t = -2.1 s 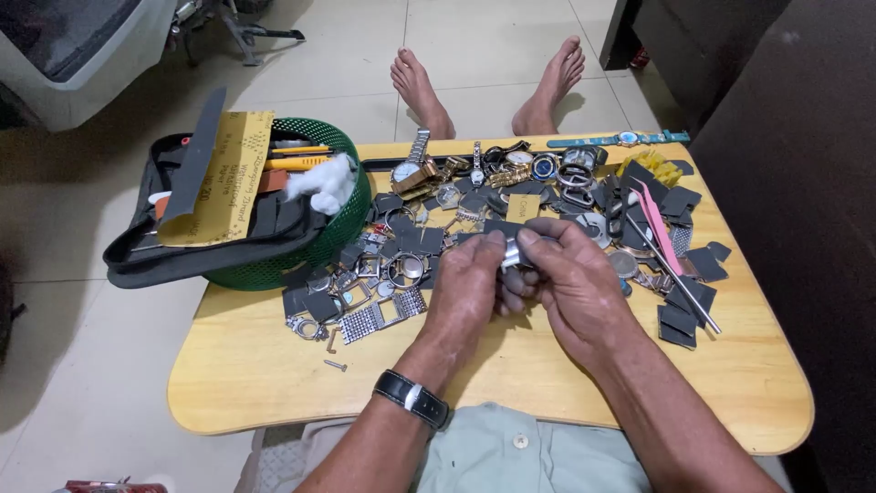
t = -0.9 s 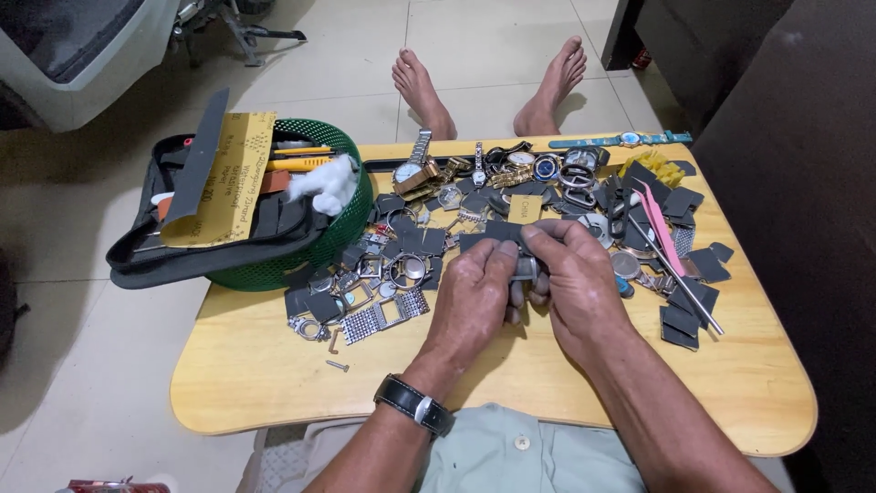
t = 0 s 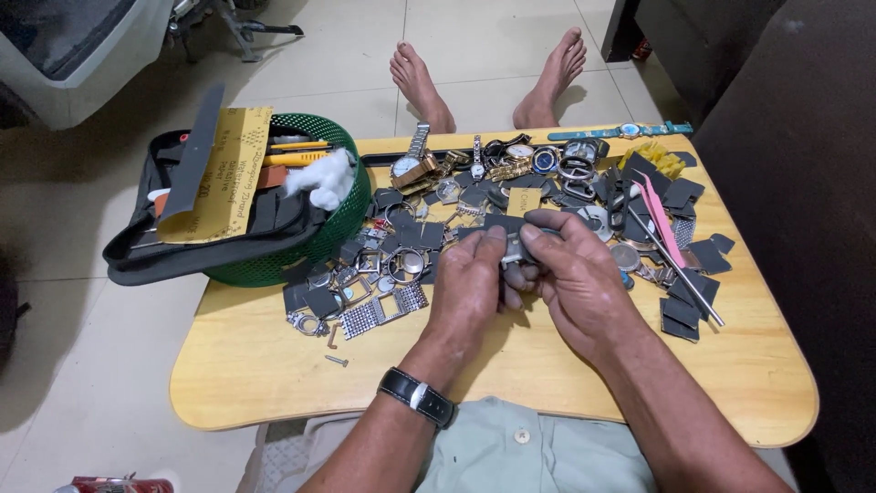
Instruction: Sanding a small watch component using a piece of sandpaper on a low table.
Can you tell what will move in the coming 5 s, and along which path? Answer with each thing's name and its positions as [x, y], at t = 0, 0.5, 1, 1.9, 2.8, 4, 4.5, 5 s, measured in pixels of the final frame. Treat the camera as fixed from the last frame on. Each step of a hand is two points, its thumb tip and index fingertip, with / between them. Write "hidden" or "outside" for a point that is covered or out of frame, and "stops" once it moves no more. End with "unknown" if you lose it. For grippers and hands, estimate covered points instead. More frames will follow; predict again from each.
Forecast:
left hand: [496, 231]/[518, 254] [504, 233]/[522, 258] [516, 236]/[527, 257] [518, 239]/[526, 261] [502, 234]/[517, 250] [490, 226]/[503, 249] stops
right hand: [527, 231]/[532, 216] [606, 219]/[618, 201] [632, 192]/[651, 176] [651, 163]/[657, 159] [629, 193]/[612, 166] [591, 218]/[590, 205] [631, 211]/[661, 149] [639, 220]/[641, 195]

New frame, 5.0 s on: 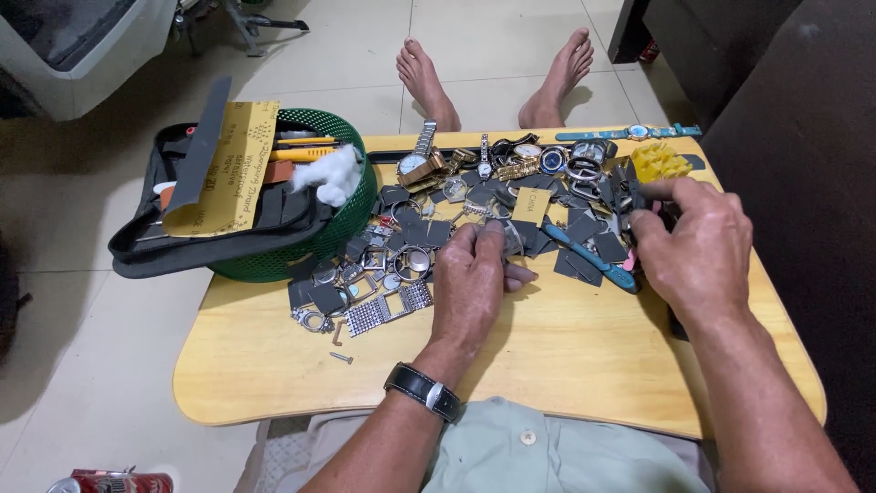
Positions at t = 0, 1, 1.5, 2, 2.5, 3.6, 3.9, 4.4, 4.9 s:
small silver watch case: [511, 238] [520, 241] [519, 247] [523, 259] [532, 266] [543, 265] [539, 266] [533, 258] [542, 255]
left hand: [498, 228]/[506, 251] [503, 234]/[518, 250] [506, 236]/[524, 255] [511, 238]/[529, 256] [517, 244]/[532, 269] [526, 247]/[543, 273] [526, 243]/[541, 270] [516, 237]/[533, 259] [526, 237]/[540, 256]
right hand: [644, 222]/[646, 197] [553, 238]/[555, 224] [534, 237]/[545, 234] [529, 234]/[538, 228] [541, 232]/[549, 215] [552, 228]/[548, 221] [544, 229]/[544, 221] [547, 229]/[545, 218] [554, 224]/[548, 222]

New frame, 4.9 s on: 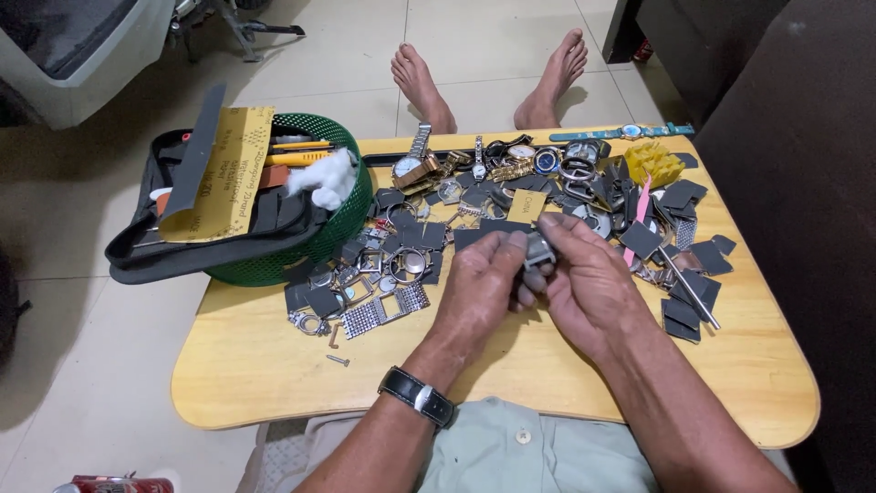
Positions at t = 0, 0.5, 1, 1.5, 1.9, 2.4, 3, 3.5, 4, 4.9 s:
small silver watch case: [537, 252] [528, 243] [544, 253] [530, 259] [542, 266] [535, 266] [526, 259] [517, 258] stops
small dark sandpaper piece: [539, 236] [539, 232] [546, 231] [534, 243] [540, 247] [534, 249] [527, 247] stops
left hand: [520, 235]/[535, 253] [509, 225]/[530, 243] [534, 238]/[545, 259] [519, 236]/[534, 257] [530, 247]/[543, 270] [518, 247]/[533, 271] [512, 242]/[528, 257] [502, 241]/[508, 249] stops
right hand: [547, 221]/[542, 219] [545, 225]/[534, 219] [554, 214]/[547, 225] [537, 225]/[544, 218] [541, 223]/[544, 215] [536, 226]/[539, 219] [529, 232]/[537, 216] [533, 240]/[538, 214] [527, 242]/[540, 212] [524, 236]/[535, 218]

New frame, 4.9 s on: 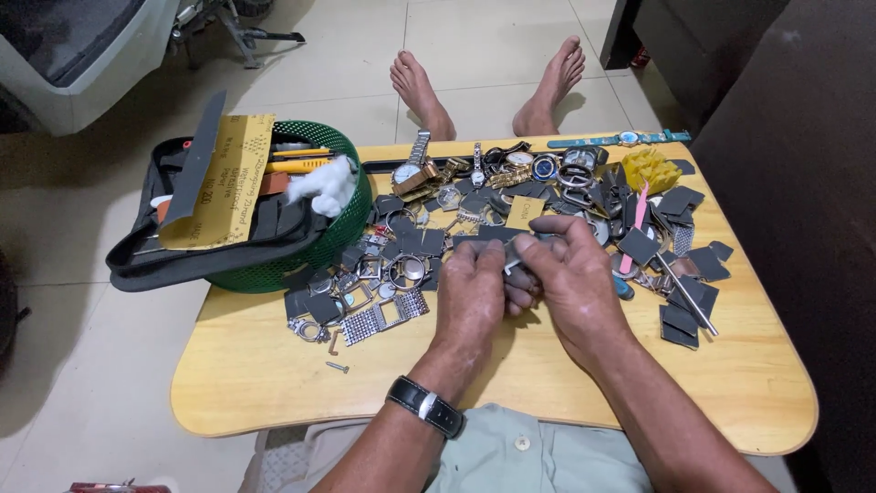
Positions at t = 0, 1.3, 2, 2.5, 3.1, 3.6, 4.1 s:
small silver watch case: [511, 260] [511, 252] [510, 259] [509, 260] [526, 263] [521, 265] [527, 269]

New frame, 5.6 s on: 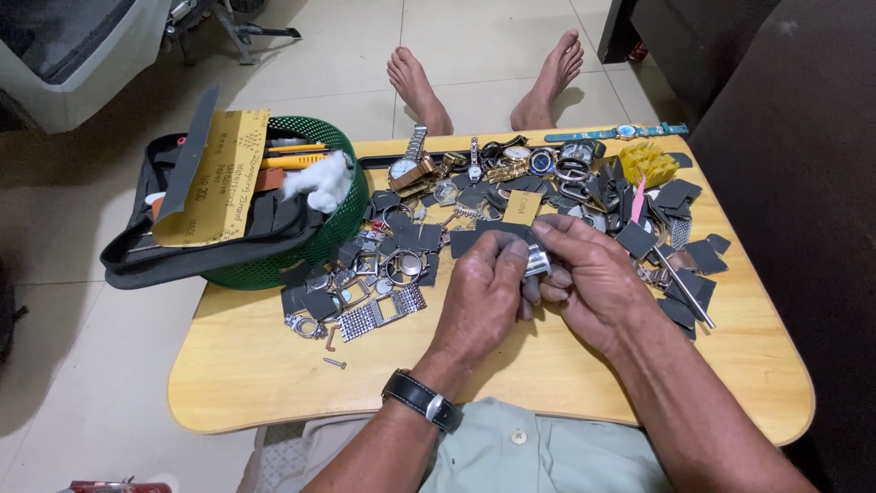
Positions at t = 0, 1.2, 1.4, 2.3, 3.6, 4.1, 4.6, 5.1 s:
small silver watch case: [535, 260] [538, 272] [529, 268] [516, 253] [511, 239] [499, 231] [512, 241] [520, 243]
small dark sandpaper piece: [538, 240] [538, 253] [532, 254] [527, 246] [536, 242] [521, 246] [533, 241] [535, 243]
left hand: [517, 244]/[534, 253] [519, 250]/[534, 263] [512, 247]/[528, 253] [499, 236]/[512, 250] [498, 237]/[500, 239] [493, 234]/[492, 235] [506, 234]/[510, 236] [516, 245]/[523, 250]
right hand: [541, 227]/[537, 221] [540, 236]/[543, 222] [533, 243]/[540, 220] [533, 239]/[546, 218] [551, 224]/[542, 221] [513, 262]/[513, 242] [552, 233]/[537, 232] [539, 234]/[542, 216]

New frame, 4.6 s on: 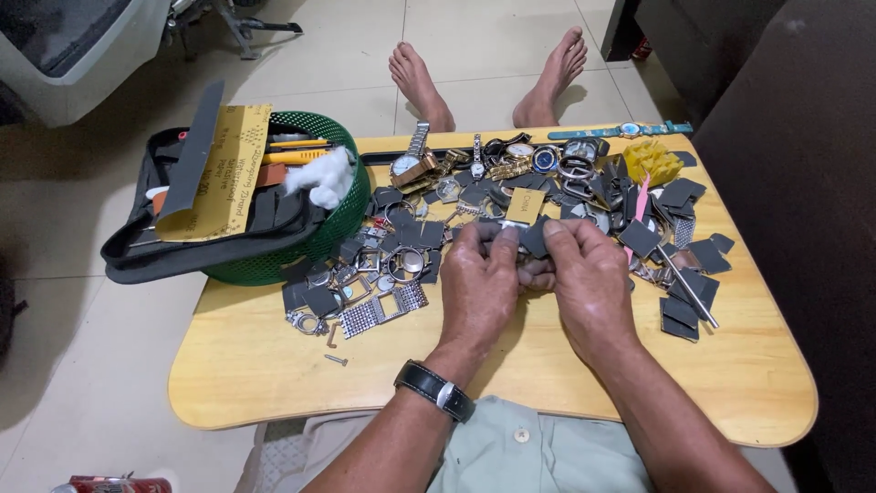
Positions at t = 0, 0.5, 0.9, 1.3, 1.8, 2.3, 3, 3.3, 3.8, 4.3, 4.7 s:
small silver watch case: [513, 238] [521, 240] [527, 245] [526, 244] [529, 248] [524, 246] [519, 245] [520, 245] [531, 251] [522, 252] [529, 255]
left hand: [507, 231]/[511, 233] [517, 242]/[524, 247] [520, 242]/[528, 247] [516, 239]/[527, 242] [520, 243]/[531, 247] [509, 240]/[525, 246] [507, 238]/[523, 244] [504, 238]/[521, 242] [517, 243]/[533, 251] [503, 239]/[517, 247] [510, 241]/[522, 251]
right hand: [553, 230]/[538, 229] [540, 231]/[544, 213] [549, 226]/[556, 208] [545, 226]/[554, 207] [546, 227]/[548, 212] [537, 232]/[544, 211] [538, 234]/[545, 214] [539, 233]/[548, 211] [548, 226]/[555, 209] [539, 239]/[549, 213] [551, 233]/[559, 210]

